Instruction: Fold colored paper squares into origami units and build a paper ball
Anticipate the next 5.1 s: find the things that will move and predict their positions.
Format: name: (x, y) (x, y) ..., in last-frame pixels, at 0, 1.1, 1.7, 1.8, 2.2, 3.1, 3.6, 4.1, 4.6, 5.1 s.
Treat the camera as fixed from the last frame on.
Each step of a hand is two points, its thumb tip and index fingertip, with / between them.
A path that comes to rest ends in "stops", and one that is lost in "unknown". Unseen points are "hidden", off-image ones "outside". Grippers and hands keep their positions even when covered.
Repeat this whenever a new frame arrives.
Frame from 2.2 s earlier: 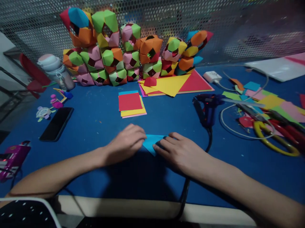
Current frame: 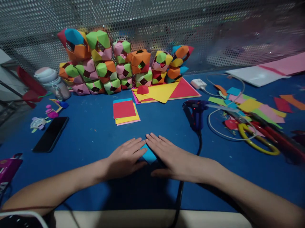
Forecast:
blue origami paper: (149, 154) (141, 137) (143, 128) (145, 127) (147, 132) (145, 133) (144, 135) (150, 144) (153, 151) (150, 151)
left hand: (145, 163)/(149, 150) (134, 137)/(132, 129) (136, 132)/(135, 123) (137, 130)/(135, 123) (141, 133)/(139, 125) (143, 133)/(143, 123) (143, 130)/(141, 124) (145, 133)/(148, 130) (154, 140)/(154, 147) (151, 139)/(152, 143)
right hand: (154, 174)/(145, 140) (150, 138)/(147, 124) (155, 129)/(152, 121) (157, 127)/(153, 119) (158, 131)/(149, 125) (153, 127)/(156, 126) (153, 126)/(158, 130) (155, 128)/(158, 129) (155, 136)/(154, 138) (154, 138)/(151, 138)

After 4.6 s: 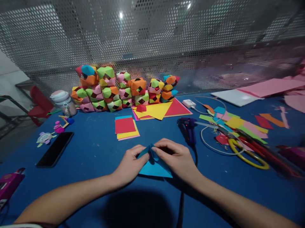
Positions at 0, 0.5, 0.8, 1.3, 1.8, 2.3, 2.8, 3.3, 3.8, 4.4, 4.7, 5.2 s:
left hand: (153, 153)/(154, 160) (151, 153)/(152, 156) (150, 152)/(151, 155) (151, 152)/(150, 150) (147, 148)/(145, 148) (147, 150)/(148, 149) (146, 154)/(148, 155) (146, 155)/(147, 159) (144, 155)/(150, 157) (143, 159)/(151, 156) (150, 159)/(151, 156) (147, 155)/(151, 152)
right hand: (154, 149)/(153, 152) (153, 151)/(151, 151) (153, 153)/(151, 152) (154, 152)/(152, 153) (152, 153)/(150, 154) (151, 153)/(152, 156) (150, 154)/(153, 157) (151, 153)/(151, 154) (155, 158)/(148, 159) (156, 160)/(151, 161) (157, 160)/(150, 160) (155, 155)/(149, 150)

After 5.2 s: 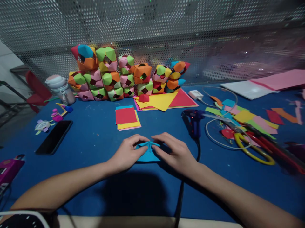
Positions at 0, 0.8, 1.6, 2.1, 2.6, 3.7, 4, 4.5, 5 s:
blue origami paper: (149, 153) (151, 152) (145, 151) (148, 153) (147, 151) (147, 156) (143, 158) (147, 151) (151, 158)
left hand: (148, 147)/(152, 143) (148, 145)/(154, 140) (149, 144)/(147, 145) (150, 145)/(147, 147) (149, 145)/(146, 147) (147, 149)/(147, 148) (143, 150)/(144, 149) (142, 148)/(144, 147) (152, 150)/(154, 150)
right hand: (156, 147)/(151, 142) (157, 143)/(153, 145) (152, 145)/(150, 144) (154, 142)/(153, 146) (155, 140)/(152, 142) (151, 146)/(148, 149) (148, 149)/(145, 150) (153, 145)/(152, 146) (156, 149)/(154, 149)

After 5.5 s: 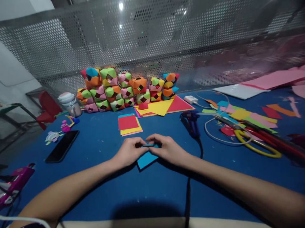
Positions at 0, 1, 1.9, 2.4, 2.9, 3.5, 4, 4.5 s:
blue origami paper: (147, 158) (143, 140) (142, 145) (142, 145) (144, 149) (144, 149) (146, 154) (143, 146)
left hand: (148, 148)/(149, 148) (140, 139)/(138, 135) (141, 141)/(141, 141) (141, 140)/(141, 141) (143, 141)/(141, 143) (143, 140)/(142, 142) (146, 144)/(142, 147) (140, 140)/(137, 142)
right hand: (150, 148)/(146, 142) (146, 135)/(147, 136) (147, 138)/(142, 139) (144, 139)/(141, 138) (144, 139)/(142, 140) (144, 138)/(143, 141) (143, 139)/(141, 142) (144, 139)/(143, 144)

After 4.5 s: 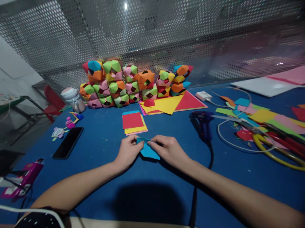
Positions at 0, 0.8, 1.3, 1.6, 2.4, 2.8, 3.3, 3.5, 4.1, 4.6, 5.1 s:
blue origami paper: (148, 149) (148, 151) (145, 140) (144, 145) (145, 148) (147, 149) (147, 148) (148, 149) (149, 150) (150, 150) (148, 147)
left hand: (145, 142)/(142, 144) (144, 145)/(144, 145) (141, 142)/(139, 140) (145, 145)/(141, 142) (147, 146)/(146, 144) (148, 147)/(148, 144) (148, 144)/(148, 143) (146, 140)/(147, 142) (147, 140)/(148, 141) (147, 140)/(147, 141) (145, 139)/(146, 138)
right hand: (149, 142)/(148, 147) (149, 144)/(146, 147) (149, 141)/(147, 137) (150, 141)/(152, 142) (150, 142)/(148, 143) (149, 141)/(147, 143) (151, 141)/(150, 143) (151, 141)/(150, 143) (151, 141)/(150, 144) (151, 142)/(149, 143) (152, 138)/(147, 140)

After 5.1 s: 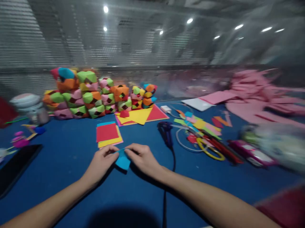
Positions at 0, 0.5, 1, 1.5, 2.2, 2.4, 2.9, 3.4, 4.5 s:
blue origami paper: (123, 160) (126, 161) (125, 162) (123, 162) (120, 163) (120, 164) (121, 166) (128, 156) (131, 156)
folded red origami unit: (124, 114) (124, 114) (124, 114) (124, 114) (124, 114) (124, 114) (124, 114) (124, 114) (121, 123)
left hand: (120, 152)/(122, 151) (125, 153)/(123, 153) (125, 157)/(120, 159) (123, 156)/(119, 157) (120, 159)/(120, 157) (120, 161)/(120, 158) (121, 156)/(122, 163) (119, 154)/(120, 150) (112, 148)/(113, 141)
right hand: (127, 150)/(122, 153) (125, 152)/(123, 155) (123, 157)/(123, 156) (124, 156)/(124, 158) (126, 157)/(127, 162) (126, 158)/(127, 164) (127, 157)/(128, 163) (133, 144)/(134, 147) (120, 120)/(119, 124)

